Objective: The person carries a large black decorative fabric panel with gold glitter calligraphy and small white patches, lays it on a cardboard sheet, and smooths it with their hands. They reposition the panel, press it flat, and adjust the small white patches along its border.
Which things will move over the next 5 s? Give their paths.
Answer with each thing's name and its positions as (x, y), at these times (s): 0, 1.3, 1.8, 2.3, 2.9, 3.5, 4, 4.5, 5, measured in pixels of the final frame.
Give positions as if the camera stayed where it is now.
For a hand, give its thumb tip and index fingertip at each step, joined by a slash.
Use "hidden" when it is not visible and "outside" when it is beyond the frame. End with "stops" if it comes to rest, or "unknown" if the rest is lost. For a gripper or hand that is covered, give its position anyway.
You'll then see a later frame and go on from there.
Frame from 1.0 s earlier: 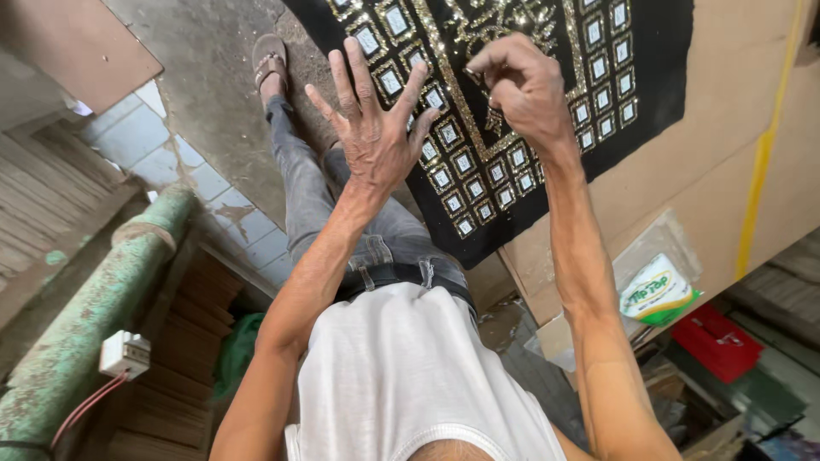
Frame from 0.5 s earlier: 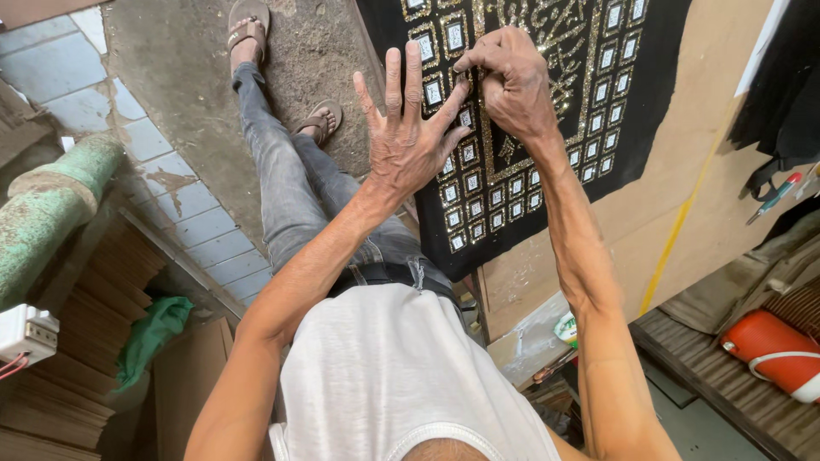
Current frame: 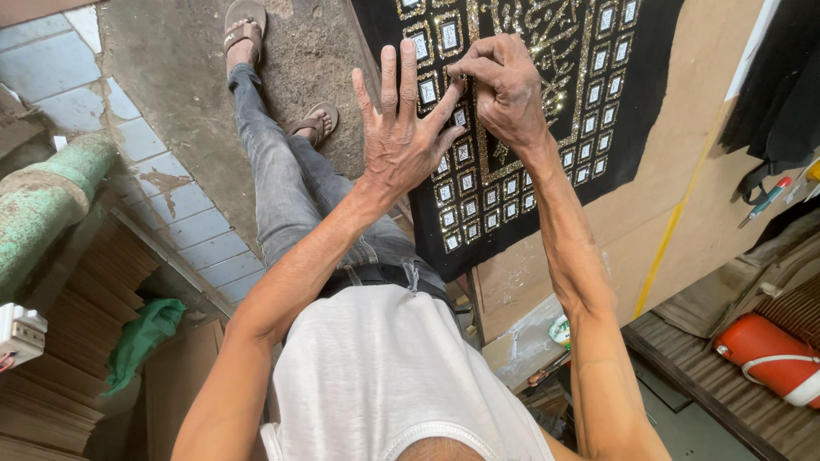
black fabric panel with gold calligraphy: (519, 90) (519, 90) (519, 90) (519, 90) (515, 92) (539, 40) (530, 54) (555, 3) (524, 47)
left hand: (464, 128)/(458, 84) (468, 129)/(462, 81) (462, 128)/(458, 75) (449, 133)/(441, 82) (418, 127)/(427, 79) (399, 137)/(406, 76) (391, 122)/(401, 61) (399, 132)/(411, 71) (398, 135)/(413, 75)
right hand: (479, 73)/(454, 68) (496, 88)/(474, 69) (512, 97)/(507, 54) (511, 123)/(525, 78) (525, 161)/(551, 122) (470, 297)/(499, 279) (442, 329)/(448, 295) (449, 328)/(451, 285) (462, 321)/(445, 279)

